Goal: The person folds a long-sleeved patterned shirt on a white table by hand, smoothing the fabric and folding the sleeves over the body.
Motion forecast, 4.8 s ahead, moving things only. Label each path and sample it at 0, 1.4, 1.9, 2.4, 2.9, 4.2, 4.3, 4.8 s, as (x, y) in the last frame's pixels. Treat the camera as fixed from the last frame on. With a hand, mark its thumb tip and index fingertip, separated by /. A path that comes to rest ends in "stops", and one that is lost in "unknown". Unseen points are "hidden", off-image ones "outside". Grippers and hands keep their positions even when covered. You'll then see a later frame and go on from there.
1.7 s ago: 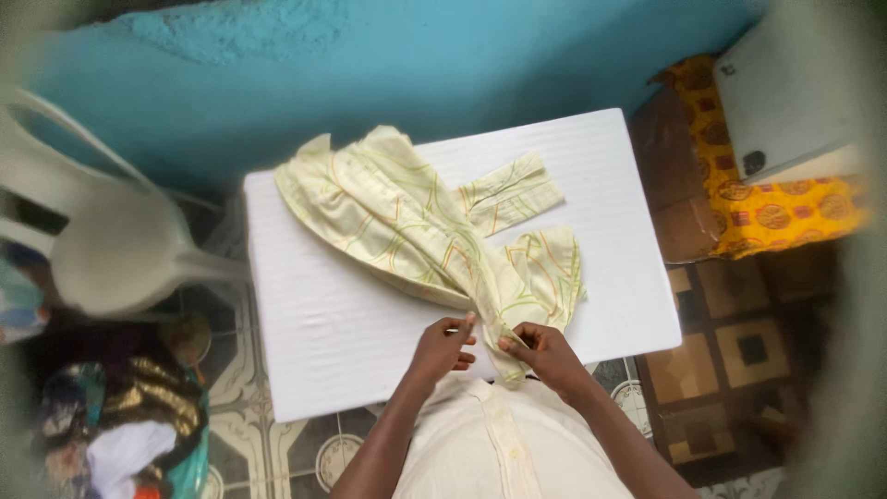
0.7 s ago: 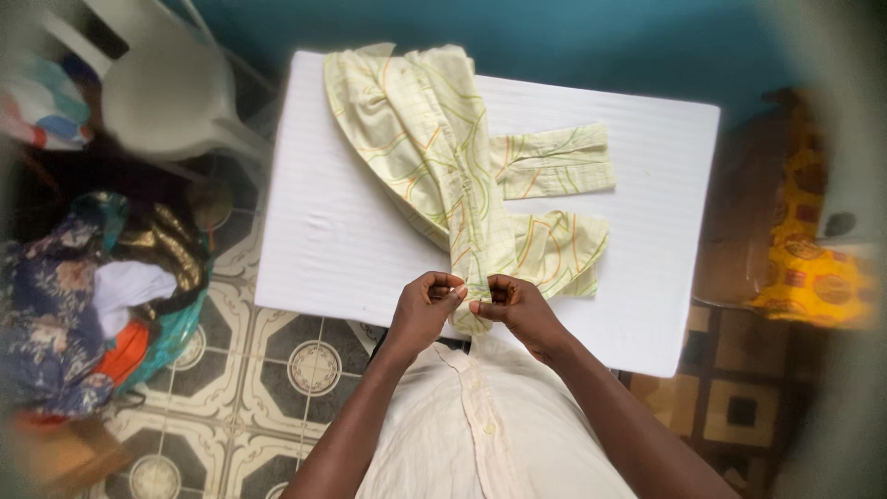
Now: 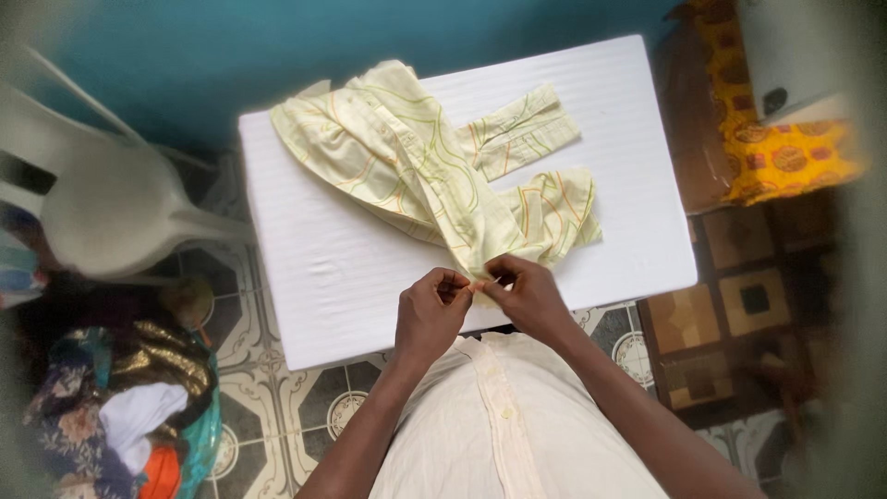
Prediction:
left hand: (470, 288)/(461, 286) (467, 279)/(463, 277) (470, 278)/(466, 274) (474, 283)/(474, 281) (469, 275)/(464, 269) (483, 296)/(474, 286) (491, 296)/(481, 287) (448, 253)/(444, 254)
right hand: (482, 281)/(487, 272) (489, 280)/(482, 282) (490, 275)/(484, 277) (485, 286)/(484, 281) (479, 287)/(483, 278) (471, 226)/(471, 230) (465, 224)/(467, 228) (461, 257)/(471, 229)

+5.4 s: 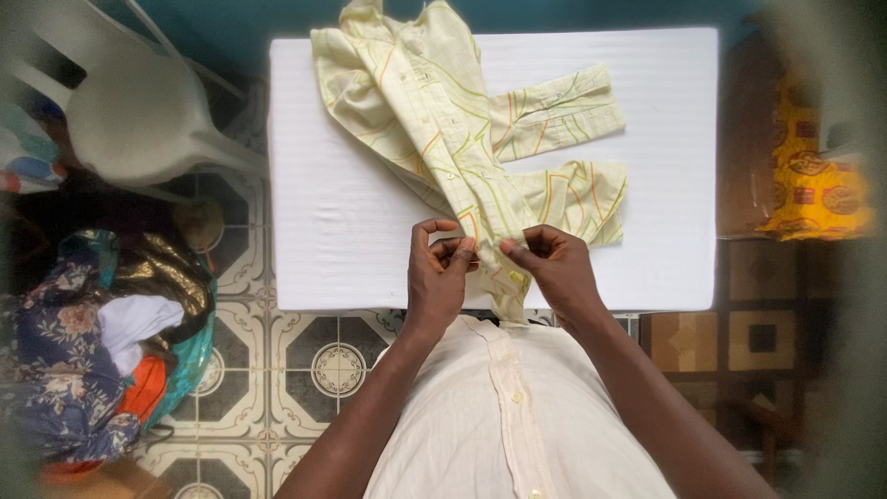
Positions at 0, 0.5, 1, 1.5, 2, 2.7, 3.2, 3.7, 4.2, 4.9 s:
pale yellow-green patterned shirt: (457, 155) (460, 145) (459, 134) (458, 139) (460, 139) (459, 136) (466, 154) (465, 170) (465, 176) (465, 166)
left hand: (469, 242)/(458, 230) (473, 237)/(468, 234) (493, 194)/(488, 192) (491, 193)/(486, 185) (488, 201)/(487, 195) (490, 203)/(487, 197) (505, 281)/(505, 275) (458, 234)/(446, 234) (460, 253)/(452, 252) (467, 240)/(458, 240)
right hand: (505, 245)/(509, 247) (493, 243)/(496, 240) (506, 199)/(508, 197) (505, 194)/(502, 190) (509, 207)/(502, 202) (502, 214)/(503, 215) (499, 231)/(509, 225) (488, 246)/(493, 240) (489, 259)/(493, 261) (489, 249)/(493, 250)

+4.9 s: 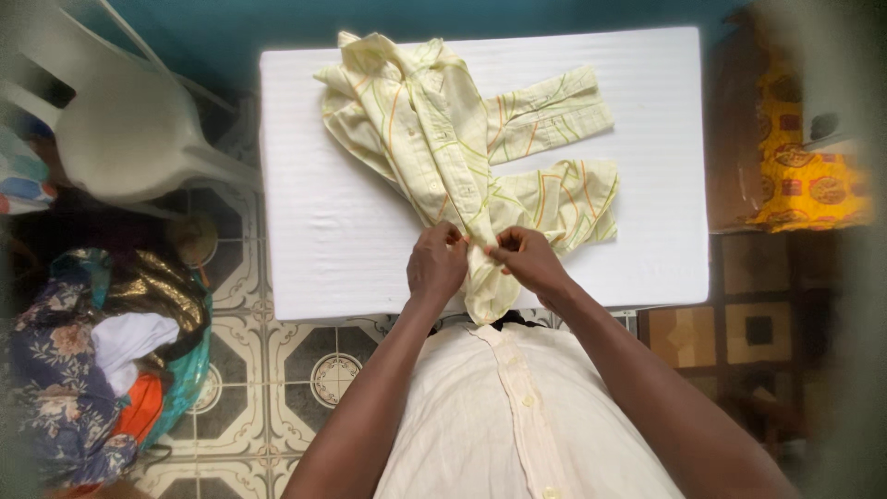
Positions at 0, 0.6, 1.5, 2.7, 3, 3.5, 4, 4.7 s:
pale yellow-green patterned shirt: (460, 166) (461, 171) (457, 169) (461, 175) (462, 182) (459, 193) stops
left hand: (464, 240)/(455, 240) (470, 222)/(467, 226) (468, 221)/(463, 226) (473, 244)/(482, 252) (492, 273)/(493, 278) (464, 250)/(462, 249) (473, 250)/(462, 258) (472, 248)/(470, 251)
right hand: (487, 249)/(491, 249) (480, 222)/(483, 218) (481, 232)/(480, 225) (499, 238)/(496, 239) (481, 236)/(499, 225) (481, 257)/(481, 253) (498, 233)/(506, 232) (485, 251)/(488, 243)

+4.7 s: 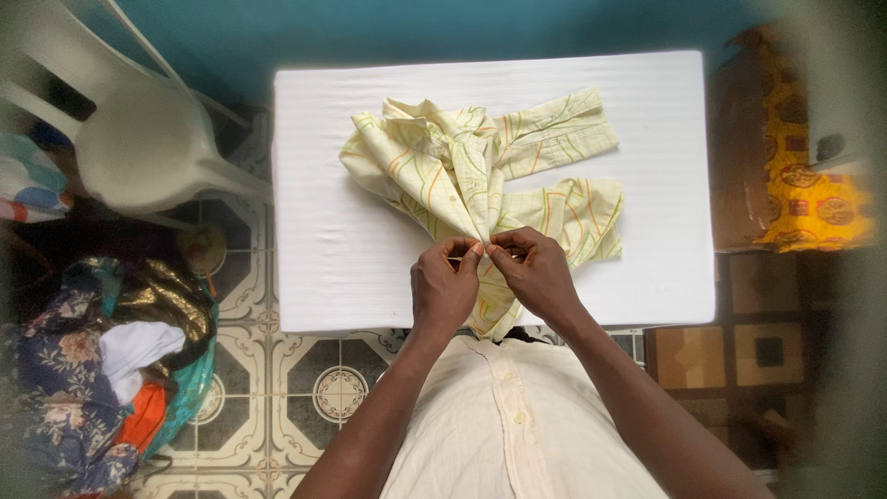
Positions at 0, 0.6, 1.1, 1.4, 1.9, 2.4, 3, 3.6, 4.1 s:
pale yellow-green patterned shirt: (471, 194) (473, 195) (472, 194) (472, 193) (476, 196) (479, 209) (487, 202) stops
left hand: (478, 247)/(476, 250) (483, 245)/(480, 248) (479, 244)/(481, 249) (478, 246)/(478, 247) (480, 250)/(477, 254) (496, 290)/(491, 294) (469, 242)/(465, 239) (469, 253)/(459, 256) (480, 241)/(474, 243)

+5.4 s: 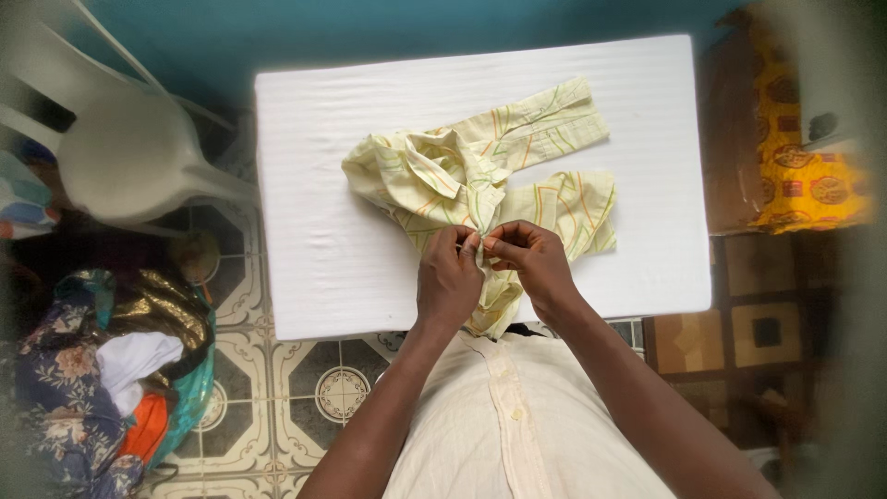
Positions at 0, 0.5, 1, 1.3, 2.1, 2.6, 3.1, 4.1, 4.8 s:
left hand: (473, 237)/(470, 239) (497, 282)/(491, 282) (469, 237)/(467, 221) (468, 231)/(460, 223) (471, 213)/(462, 207) (464, 216)/(452, 227) (465, 216)/(460, 222) (468, 228)/(468, 232) (472, 238)/(467, 242)
right hand: (490, 242)/(489, 241) (489, 227)/(491, 228) (501, 231)/(517, 224) (504, 222)/(514, 218) (490, 213)/(487, 206) (499, 209)/(502, 202) (486, 225)/(477, 217) (481, 239)/(483, 229) (501, 235)/(511, 229)

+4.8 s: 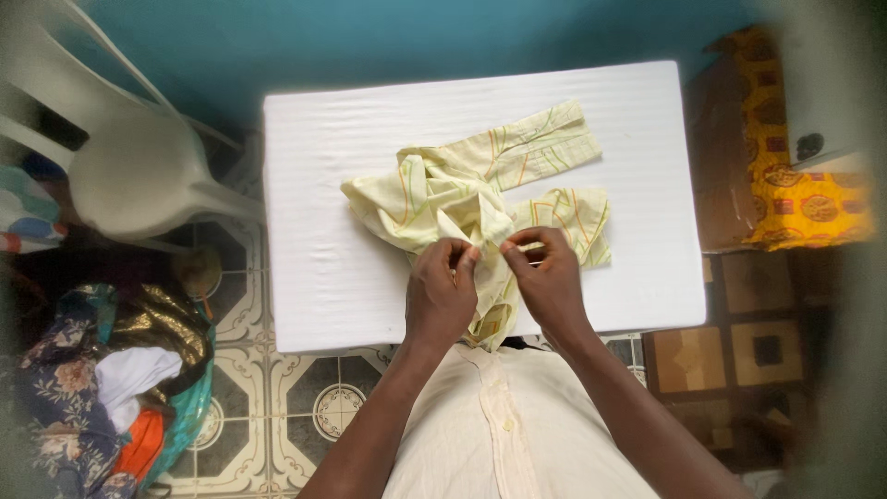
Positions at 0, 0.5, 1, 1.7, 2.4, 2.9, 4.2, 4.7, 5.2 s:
left hand: (473, 250)/(469, 254) (476, 281)/(454, 305) (434, 258)/(423, 245) (419, 262)/(443, 258) (410, 278)/(427, 270) (420, 264)/(448, 269) (502, 311)/(502, 304) (442, 269)/(450, 243) (315, 281)/(315, 268)
right hand: (502, 247)/(511, 242) (501, 246)/(506, 239) (537, 239)/(536, 233) (486, 293)/(496, 283) (454, 300)/(465, 292) (469, 279)/(469, 277) (521, 303)/(514, 278) (556, 287)/(546, 263) (557, 267)/(558, 254)

